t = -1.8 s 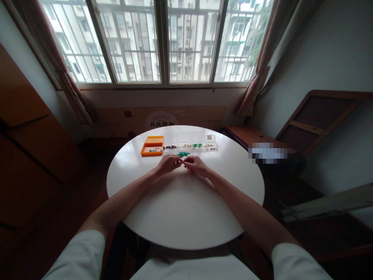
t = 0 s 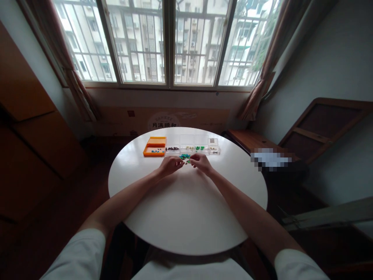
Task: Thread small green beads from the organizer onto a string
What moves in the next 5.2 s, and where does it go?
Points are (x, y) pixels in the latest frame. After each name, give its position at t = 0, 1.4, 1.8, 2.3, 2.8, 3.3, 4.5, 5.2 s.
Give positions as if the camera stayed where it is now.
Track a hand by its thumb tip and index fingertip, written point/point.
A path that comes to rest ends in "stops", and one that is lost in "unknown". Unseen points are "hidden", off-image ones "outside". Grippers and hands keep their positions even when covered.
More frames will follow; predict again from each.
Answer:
left hand: (184, 163)/(183, 165) (177, 158)/(175, 161) (178, 159)/(176, 161) (181, 162)/(180, 162) (185, 165)/(184, 165) (187, 167)/(184, 166) (185, 167)/(183, 166) (184, 165)/(184, 167)
right hand: (189, 160)/(190, 160) (199, 166)/(198, 164) (199, 166)/(197, 165) (191, 163)/(192, 164) (185, 165)/(185, 166) stops

